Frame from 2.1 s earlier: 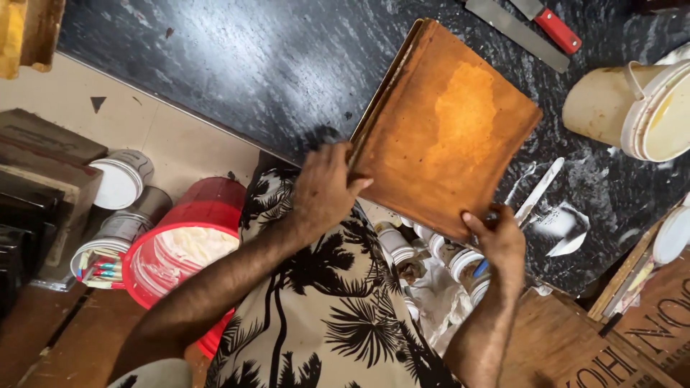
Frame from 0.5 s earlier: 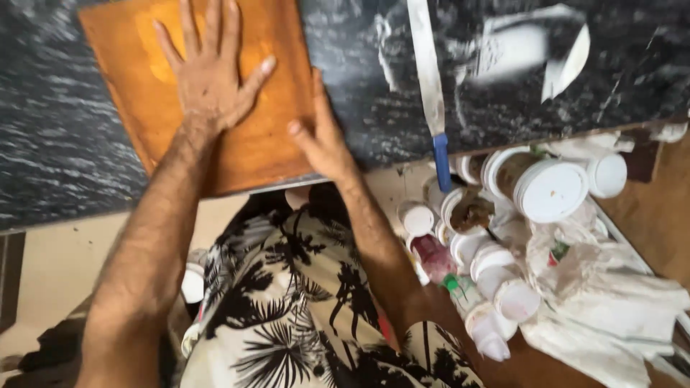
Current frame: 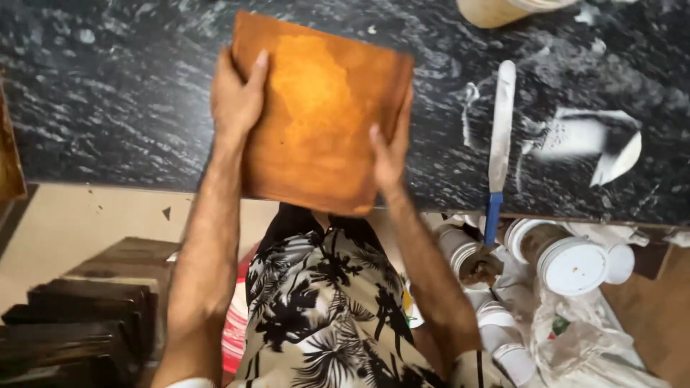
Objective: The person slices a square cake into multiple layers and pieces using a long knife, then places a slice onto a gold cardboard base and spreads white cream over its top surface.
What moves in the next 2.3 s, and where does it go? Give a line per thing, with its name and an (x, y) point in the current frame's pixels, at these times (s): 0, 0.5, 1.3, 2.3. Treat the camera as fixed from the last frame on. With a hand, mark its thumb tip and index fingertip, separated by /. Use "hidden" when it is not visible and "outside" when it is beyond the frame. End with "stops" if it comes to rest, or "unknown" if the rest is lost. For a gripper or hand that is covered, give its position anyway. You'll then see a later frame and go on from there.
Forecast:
square brown sponge cake: (320, 113) (217, 105) (220, 120) (220, 120)
long red-handled knife: outside outside outside (328, 66)
left hand: (262, 57)/(222, 44) (288, 37)/(261, 6) (294, 43)/(260, 0) (279, 103)/(250, 57)
right hand: (366, 129)/(405, 92) (372, 164)/(387, 136) (352, 123)/(376, 85) (359, 174)/(368, 141)

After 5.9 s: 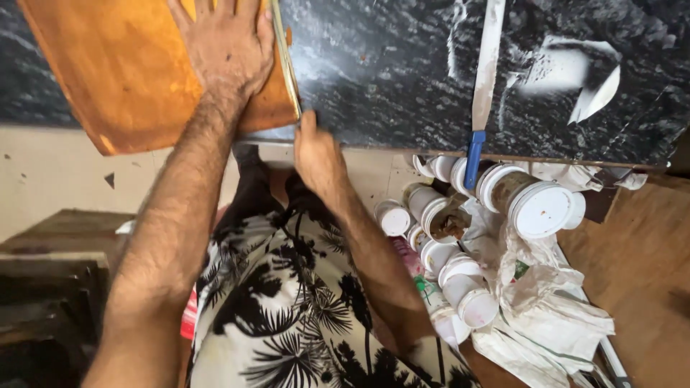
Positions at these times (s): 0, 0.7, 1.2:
square brown sponge cake: (167, 59) (155, 25) (157, 3)
long red-handled knife: (286, 59) (282, 58) (326, 69)
right hand: (296, 134)/(306, 128) (307, 164)/(313, 155) (345, 177)/(350, 172)

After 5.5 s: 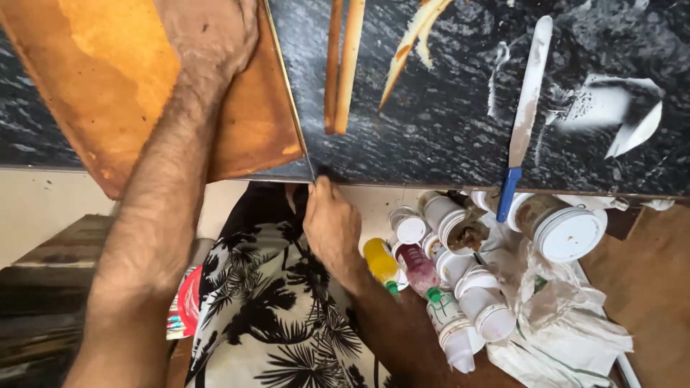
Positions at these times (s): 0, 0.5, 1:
long red-handled knife: (289, 92) (290, 92) (289, 113)
right hand: (310, 186)/(317, 186) (308, 163)/(314, 162) (314, 206)/(319, 202)

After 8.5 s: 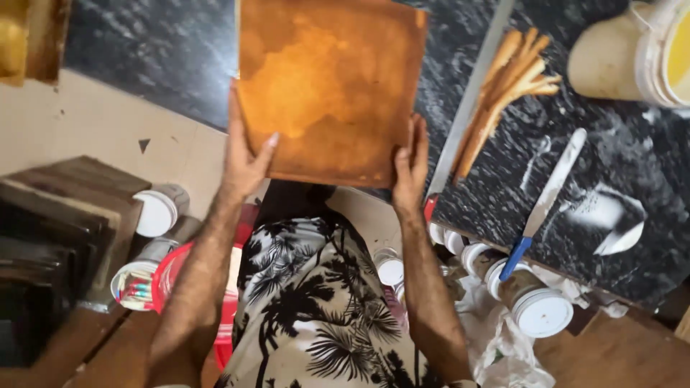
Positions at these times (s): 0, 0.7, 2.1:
square brown sponge cake: (327, 92) (329, 89) (268, 102)
left hand: (277, 138)/(232, 89) (272, 47)/outside (188, 134)/(214, 136)
right hand: (401, 148)/(422, 121) (369, 109)/(427, 73) (407, 222)/(441, 204)

